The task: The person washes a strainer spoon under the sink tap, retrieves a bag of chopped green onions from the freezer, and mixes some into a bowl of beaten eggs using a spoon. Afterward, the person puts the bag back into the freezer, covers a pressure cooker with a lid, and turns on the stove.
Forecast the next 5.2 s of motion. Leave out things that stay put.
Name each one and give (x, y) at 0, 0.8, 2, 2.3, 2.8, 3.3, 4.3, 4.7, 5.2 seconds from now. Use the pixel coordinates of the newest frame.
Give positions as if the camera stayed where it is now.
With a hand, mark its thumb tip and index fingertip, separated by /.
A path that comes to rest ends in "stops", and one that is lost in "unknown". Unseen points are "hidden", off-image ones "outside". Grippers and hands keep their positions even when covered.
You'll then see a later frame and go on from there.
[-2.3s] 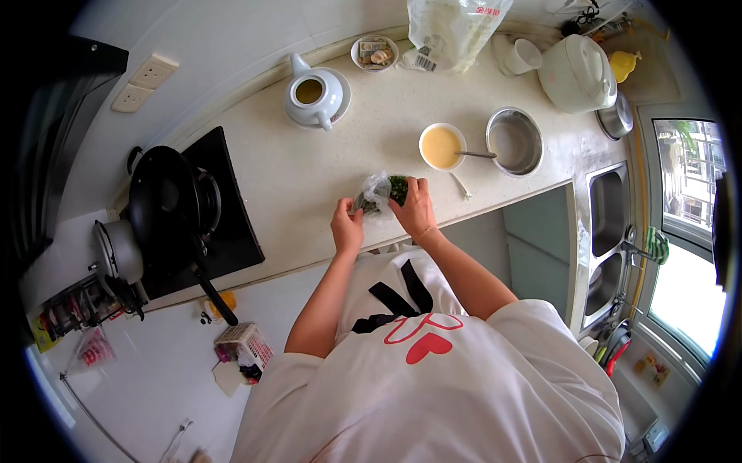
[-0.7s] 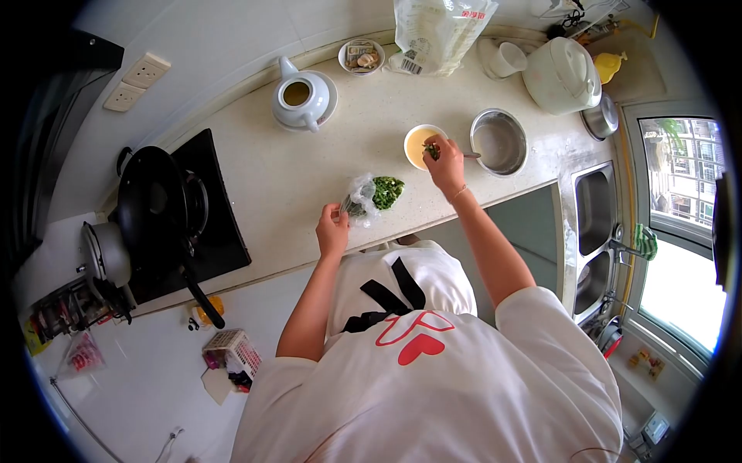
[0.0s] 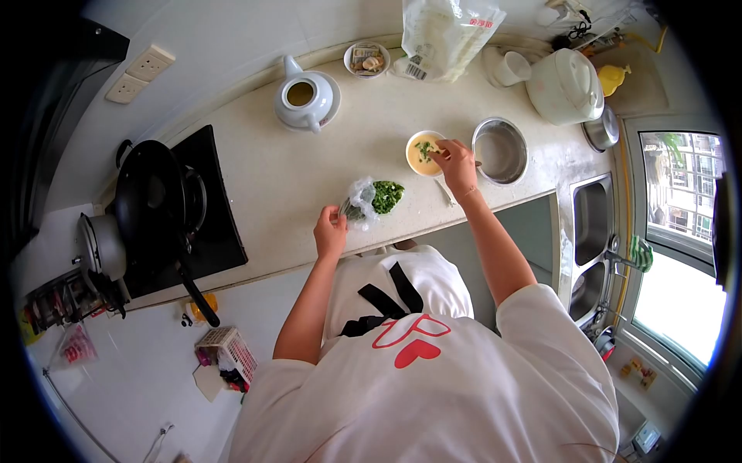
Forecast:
right hand: (435, 153)/(437, 145) (433, 152)/(434, 144) (371, 200)/(366, 185) (373, 195)/(365, 188) (382, 193)/(381, 184) (432, 150)/(433, 138) (436, 145)/(431, 143) (436, 145)/(432, 142) (382, 202)/(387, 186)

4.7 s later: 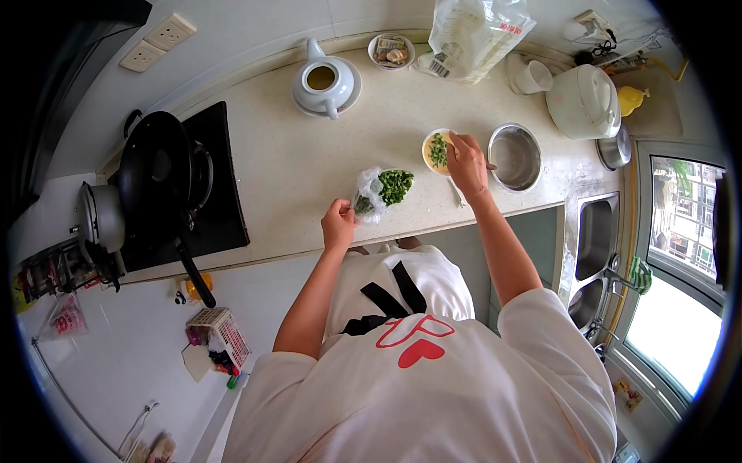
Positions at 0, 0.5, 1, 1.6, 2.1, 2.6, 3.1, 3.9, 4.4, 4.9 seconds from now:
dish of chopped green onions in a clear plastic bag: (381, 191) (380, 191) (373, 193) (372, 193) (368, 194) (367, 197) (367, 196) (370, 197) (378, 194) (380, 193)
right hand: (454, 144)/(450, 141) (394, 196)/(400, 180) (389, 198)/(386, 177) (385, 197)/(383, 176) (377, 199)/(376, 177) (383, 196)/(375, 180) (386, 195)/(377, 183) (386, 187)/(385, 178) (441, 147)/(444, 141) (458, 141)/(455, 133)

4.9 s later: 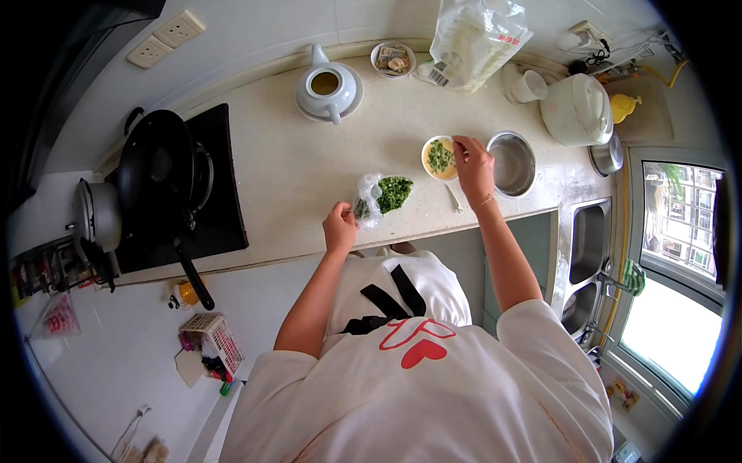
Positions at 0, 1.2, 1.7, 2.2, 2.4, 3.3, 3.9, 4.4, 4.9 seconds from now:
dish of chopped green onions in a clear plastic bag: (381, 197) (415, 189) stops
metal spoon: (474, 169) (474, 169) (474, 169) (474, 169) (474, 169) (462, 171) (458, 168) (462, 164) (467, 173)
left hand: (350, 213)/(351, 209) (435, 182)/(459, 157) (441, 178)/(469, 151) (436, 180)/(440, 164) (432, 180)/(427, 180) (401, 198)/(395, 202) (404, 200)/(397, 204) (396, 204)/(390, 205) (366, 205)/(355, 191)
right hand: (458, 146)/(455, 139) (487, 156)/(471, 153) (490, 159)/(472, 155) (497, 162)/(492, 154) (498, 171)/(509, 165) (481, 167)/(473, 169) (477, 167)/(473, 165) (480, 171)/(477, 167) (490, 182)/(492, 184)

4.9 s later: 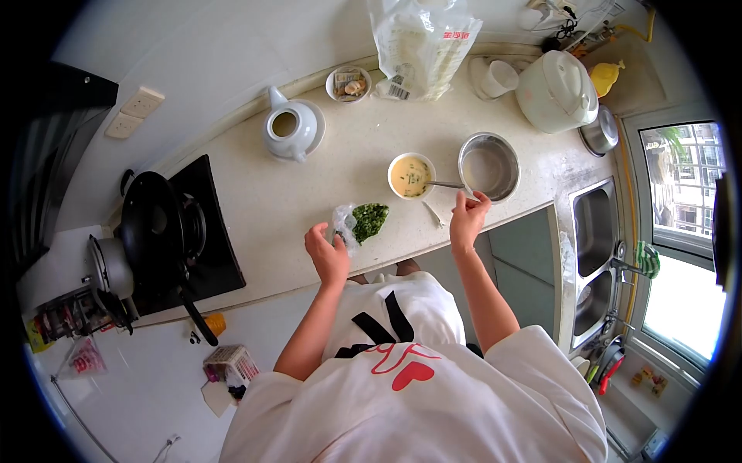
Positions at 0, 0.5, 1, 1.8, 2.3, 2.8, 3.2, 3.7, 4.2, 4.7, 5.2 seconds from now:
dish of chopped green onions in a clear plastic bag: (359, 226) (358, 217) (362, 214) (402, 206) (402, 208) (390, 206) (393, 203) (402, 205) (402, 206) (399, 208) (383, 207)
left hand: (337, 237)/(325, 226) (346, 240)/(337, 226) (351, 239)/(341, 219) (379, 224)/(366, 205) (378, 227)/(363, 207) (367, 226)/(356, 208) (370, 223)/(359, 205) (378, 224)/(364, 206) (382, 226)/(368, 209) (378, 227)/(364, 211) (366, 228)/(354, 212)
right hand: (462, 193)/(466, 194) (372, 233)/(380, 216) (380, 216)/(388, 204) (411, 198)/(419, 186) (414, 186)/(419, 179) (425, 174)/(420, 167) (408, 189)/(405, 176) (411, 187)/(407, 176) (412, 192)/(408, 177) (413, 180)/(415, 171) (418, 173)/(415, 162)

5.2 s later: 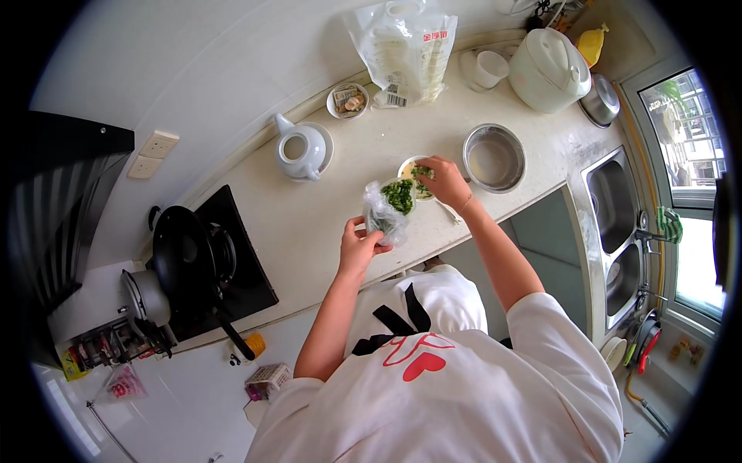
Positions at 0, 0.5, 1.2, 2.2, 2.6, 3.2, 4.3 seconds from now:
dish of chopped green onions in a clear plastic bag: (388, 210) (373, 214) (369, 215) (366, 216) (365, 220) stops
metal spoon: (466, 179) (466, 179) (466, 179) (436, 179) (439, 173) (427, 185) (438, 174)
left hand: (381, 233)/(368, 219) (366, 239)/(354, 227) (361, 241)/(351, 229) (357, 243)/(348, 230) (358, 247)/(348, 234) stops
right hand: (422, 174)/(418, 164) (423, 174)/(422, 165) (424, 174)/(416, 170) (448, 180)/(445, 178) (451, 173)/(448, 171) (447, 185)/(444, 182) (454, 175)/(450, 173)

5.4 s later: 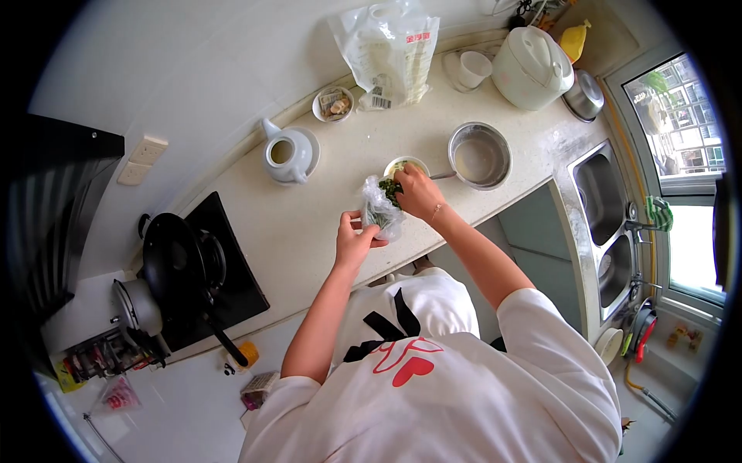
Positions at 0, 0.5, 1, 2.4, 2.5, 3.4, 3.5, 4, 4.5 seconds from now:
dish of chopped green onions in a clear plastic bag: (383, 205) (386, 200) (386, 202) (355, 212) (354, 212) (348, 217) (348, 218) (341, 223) (336, 228)
metal spoon: (442, 175) (442, 175) (442, 175) (442, 175) (442, 175) (442, 175) (442, 175) (421, 186) (419, 176)
left hand: (377, 227)/(364, 215) (380, 221)/(367, 211) (380, 223)/(366, 214) (349, 238)/(339, 232) (349, 238)/(338, 232) (338, 248)/(331, 240) (338, 249)/(332, 240) (331, 253)/(325, 247) (327, 259)/(321, 252)
right hand: (403, 191)/(398, 181) (414, 176)/(411, 165) (403, 181)/(403, 166) (406, 167)/(413, 167) (402, 178)/(407, 178) (410, 171)/(406, 160) (411, 169)/(408, 158) (427, 181)/(429, 182) (430, 172)/(429, 169)

